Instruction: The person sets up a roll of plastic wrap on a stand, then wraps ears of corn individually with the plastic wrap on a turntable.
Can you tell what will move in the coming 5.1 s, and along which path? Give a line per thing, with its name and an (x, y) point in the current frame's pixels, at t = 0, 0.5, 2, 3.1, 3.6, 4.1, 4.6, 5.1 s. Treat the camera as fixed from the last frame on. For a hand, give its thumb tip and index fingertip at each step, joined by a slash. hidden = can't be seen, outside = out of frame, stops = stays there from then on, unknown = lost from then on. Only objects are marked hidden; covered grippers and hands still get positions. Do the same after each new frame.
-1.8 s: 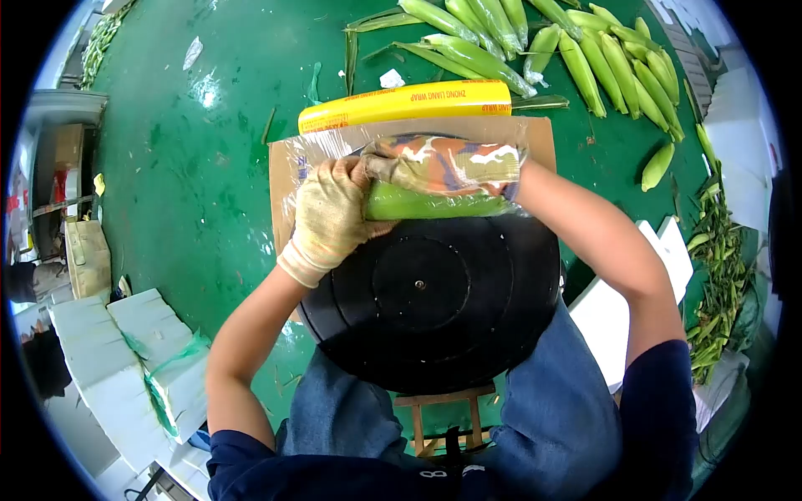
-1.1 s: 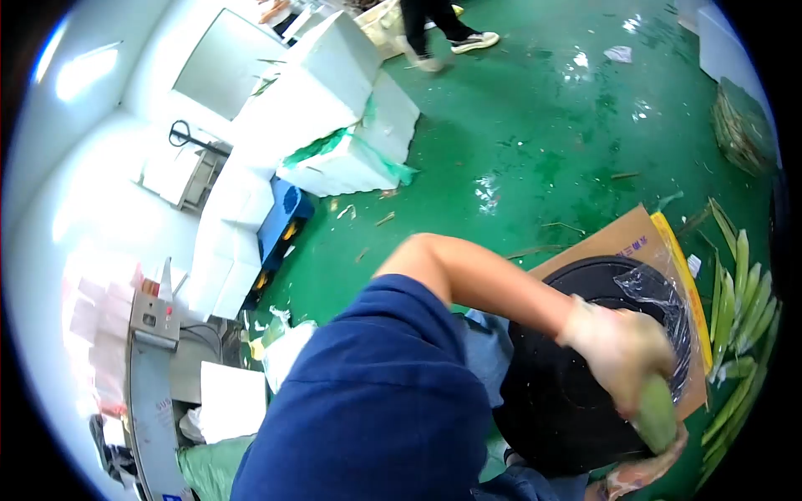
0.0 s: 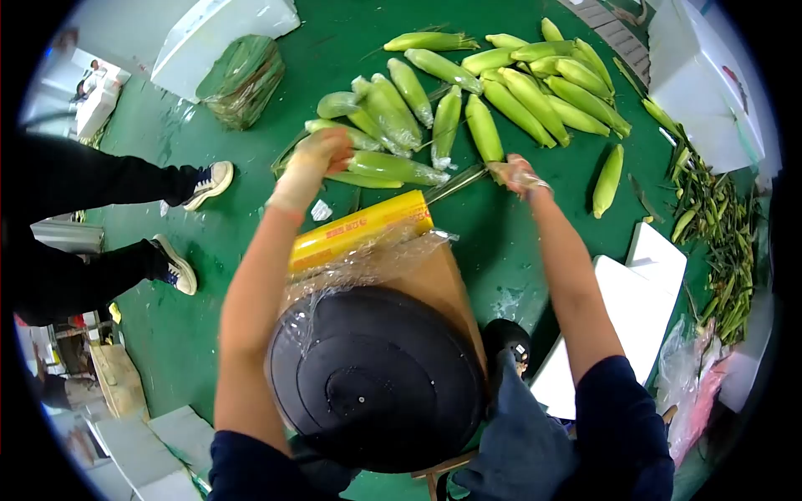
ear of corn in green husk: (484, 129) (345, 276) (388, 405) (379, 399) (436, 127) (385, 113) stops
ear of corn in green husk: (608, 179) (608, 179) (608, 179) (608, 179) (608, 179) (610, 191) (274, 321) (312, 359)
left hand: (342, 140)/(346, 134) (308, 368)/(281, 361) (356, 439)/(343, 401) (353, 466)/(348, 411) (420, 85)/(421, 82) (295, 115)/(300, 123) (300, 376)/(287, 384) (338, 370)/(303, 323)
right hand: (490, 166)/(504, 169) (366, 321)/(360, 258) (417, 375)/(410, 355) (433, 363)/(419, 359) (558, 178)/(557, 160) (608, 193)/(612, 170) (330, 325)/(297, 290) (349, 378)/(333, 343)

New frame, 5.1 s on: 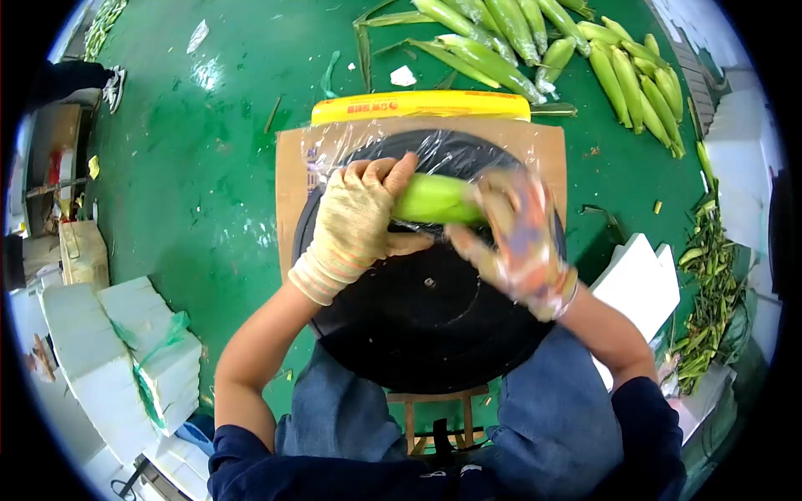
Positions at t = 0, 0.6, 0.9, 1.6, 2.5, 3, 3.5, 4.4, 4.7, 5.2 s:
ear of corn in green husk: (432, 199) (438, 285) (432, 224) (542, 216) (522, 56) (513, 23) stops
ear of corn in green husk: (610, 84) (610, 84) (610, 84) (610, 84) (611, 91) (410, 162) (456, 170) (427, 261) (443, 405) (538, 407)
left hand: (420, 237)/(409, 158) (408, 315)/(407, 258) (419, 236)/(415, 189) (584, 251)/(572, 168) (388, 68)/(372, 58) (332, 223)/(317, 229) (411, 208)/(405, 146) (435, 278)/(426, 233) (426, 419)/(411, 409) (520, 412)/(524, 423)
right hand: (454, 243)/(463, 188) (469, 286)/(479, 230) (412, 212)/(390, 185) (624, 185)/(602, 171) (618, 116)/(626, 103) (463, 201)/(440, 142) (505, 218)/(515, 191) (413, 240)/(394, 202) (428, 278)/(405, 219) (597, 356)/(576, 343)

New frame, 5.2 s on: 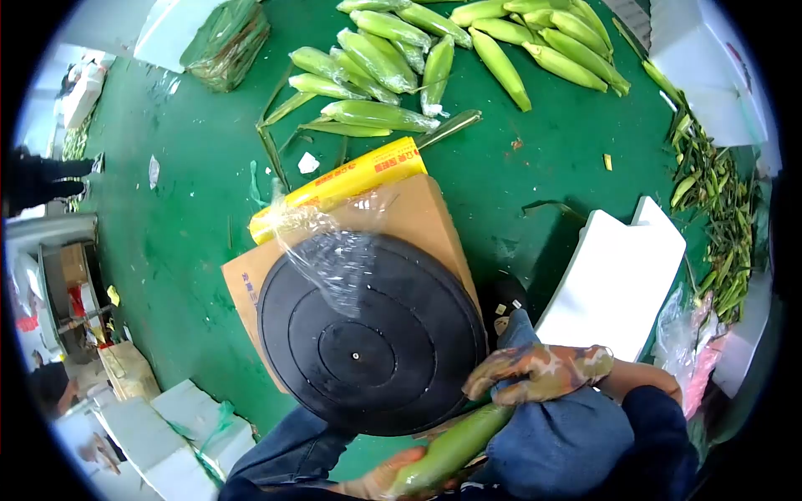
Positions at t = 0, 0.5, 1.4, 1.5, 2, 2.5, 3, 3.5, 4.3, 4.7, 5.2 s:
ear of corn in green husk: (454, 448) (425, 181) (372, 61) (372, 61) (372, 61) (372, 61) hidden hidden hidden hidden hidden
ear of corn in green husk: (500, 69) (500, 69) (339, 214) (285, 276) (432, 370) (282, 290) (387, 341) (337, 318) (327, 316) (376, 370) (371, 324)
left hand: (426, 456)/(456, 459) (419, 107)/(425, 108) (298, 190)/(295, 190) (293, 194)/(289, 201) (286, 369)/(292, 370) (277, 330)/(280, 342) (291, 370)/(299, 384) (335, 335)/(305, 302) (337, 341)/(297, 310) (381, 389)/(380, 370) (367, 392)/(366, 361)
right hand: (496, 405)/(474, 392) (482, 148)/(464, 157) (384, 274)/(375, 218) (348, 295)/(330, 247) (472, 357)/(459, 337) (340, 294)/(335, 280) (426, 345)/(405, 318) (365, 346)/(340, 292) (324, 294)/(306, 258) (336, 354)/(309, 312) (448, 281)/(436, 252)

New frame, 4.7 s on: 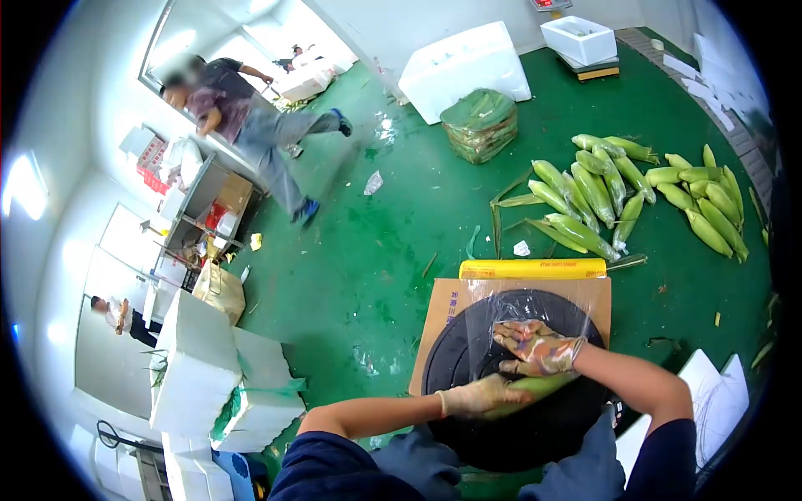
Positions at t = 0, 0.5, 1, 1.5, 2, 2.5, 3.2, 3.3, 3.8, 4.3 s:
ear of corn in green husk: (526, 391) (566, 335) (616, 199) (592, 195) hidden hidden hidden hidden hidden hidden
ear of corn in green husk: (708, 233) (708, 233) (708, 233) (692, 239) (513, 289) (541, 307) (523, 329) (532, 336) (487, 464) (636, 202)
left hand: (529, 399)/(528, 392) (558, 363)/(560, 349) (603, 162)/(603, 170) (562, 196)/(556, 197) (479, 326)/(465, 334) (513, 331)/(514, 290) (503, 343)/(501, 301) (505, 344)/(503, 306) (479, 466)/(465, 468) (665, 250)/(659, 232)
right hand: (504, 368)/(499, 334) (607, 337)/(606, 319) (680, 235)/(688, 229) (695, 261)/(704, 245) (535, 311)/(533, 274) (555, 351)/(566, 323) (523, 314)/(517, 294) (505, 323)/(499, 312) (524, 374)/(517, 350) (643, 267)/(641, 262)

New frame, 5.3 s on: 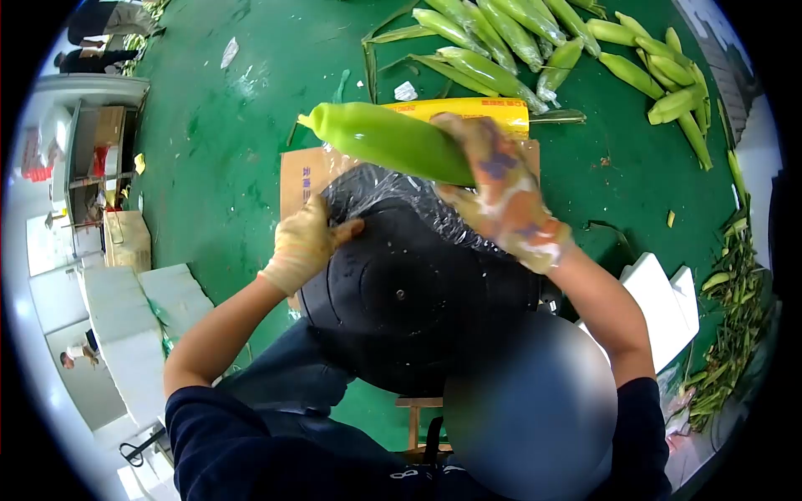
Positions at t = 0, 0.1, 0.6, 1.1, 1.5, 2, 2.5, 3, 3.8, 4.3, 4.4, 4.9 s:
ear of corn in green husk: (391, 142) (386, 155) (432, 200) (411, 306) (429, 273) (421, 316) outside outside (451, 6) (441, 7) stops
ear of corn in green husk: (630, 74) (630, 74) (630, 74) (630, 74) (630, 74) (630, 74) (630, 74) (630, 74) (624, 146) (620, 208) stops
ear of corn in green husk: (681, 73) (681, 73) (681, 73) (681, 73) (681, 73) (681, 73) (681, 73) (654, 50) (652, 101) (710, 140) stops
ear of corn in green husk: (677, 104) (677, 104) (677, 104) (677, 104) (677, 104) (677, 104) (677, 104) (677, 104) (673, 169) (650, 227) stops
ear of corn in green husk: (694, 139) (694, 139) (694, 139) (694, 139) (694, 139) (694, 139) (694, 139) (691, 160) (681, 197) (671, 236) stops
ear of corn in green husk: hidden hidden hidden hidden hidden hidden hidden hidden (683, 146) (717, 216) stops
ear of corn in green husk: hidden hidden hidden hidden hidden hidden hidden hidden (701, 82) (692, 90) (691, 87) (649, 173)
ear of corn in green husk: hidden hidden hidden hidden hidden hidden hidden hidden (709, 78) (702, 79) (700, 77) (655, 122)
left hand: (353, 230)/(323, 214) (347, 234)/(324, 225) (388, 233)/(385, 171) (376, 330)/(375, 286) (406, 294)/(403, 253) (403, 360)/(389, 342) (587, 30)/(565, 9) (513, 0)/outside (489, 23)/(468, 9) (486, 23)/(468, 9) (485, 23)/(467, 9) (479, 24)/(465, 9)
right hand: (452, 187)/(451, 120) (432, 200)/(422, 139) (438, 265)/(456, 220) (443, 290)/(458, 248) (389, 257)/(375, 213) (514, 302)/(501, 286) (616, 89)/(621, 83) (664, 40)/(673, 40) (651, 131)/(644, 109) (687, 97)/(706, 83) (687, 98)/(705, 81) (668, 121)/(659, 90)

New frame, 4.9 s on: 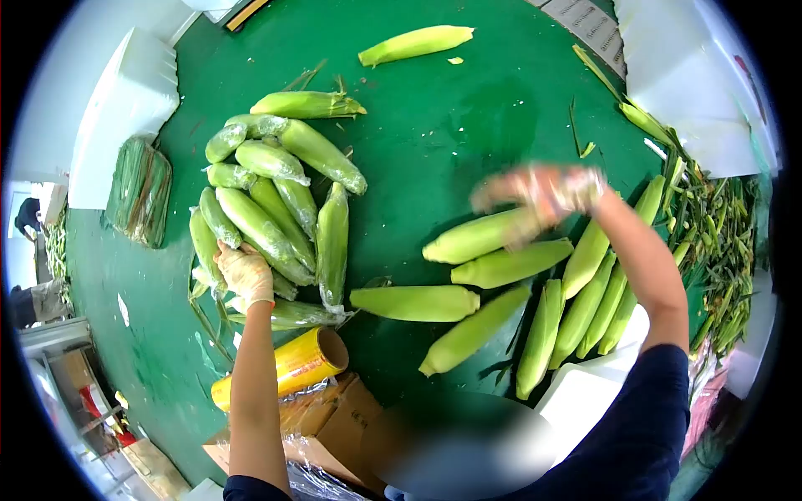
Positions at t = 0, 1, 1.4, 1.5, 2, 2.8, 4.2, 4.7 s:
ear of corn in green husk: (416, 45) (428, 287) outside outside outside outside outside outside
ear of corn in green husk: (479, 235) (478, 288) stops
left hand: (241, 243)/(219, 240) (230, 299)/(226, 282) (257, 500)/(236, 488) (262, 494)/(241, 487) outside outside outside outside
right hand: (498, 220)/(468, 168) (451, 310)/(461, 247) outside outside/(227, 497) outside outside outside outside

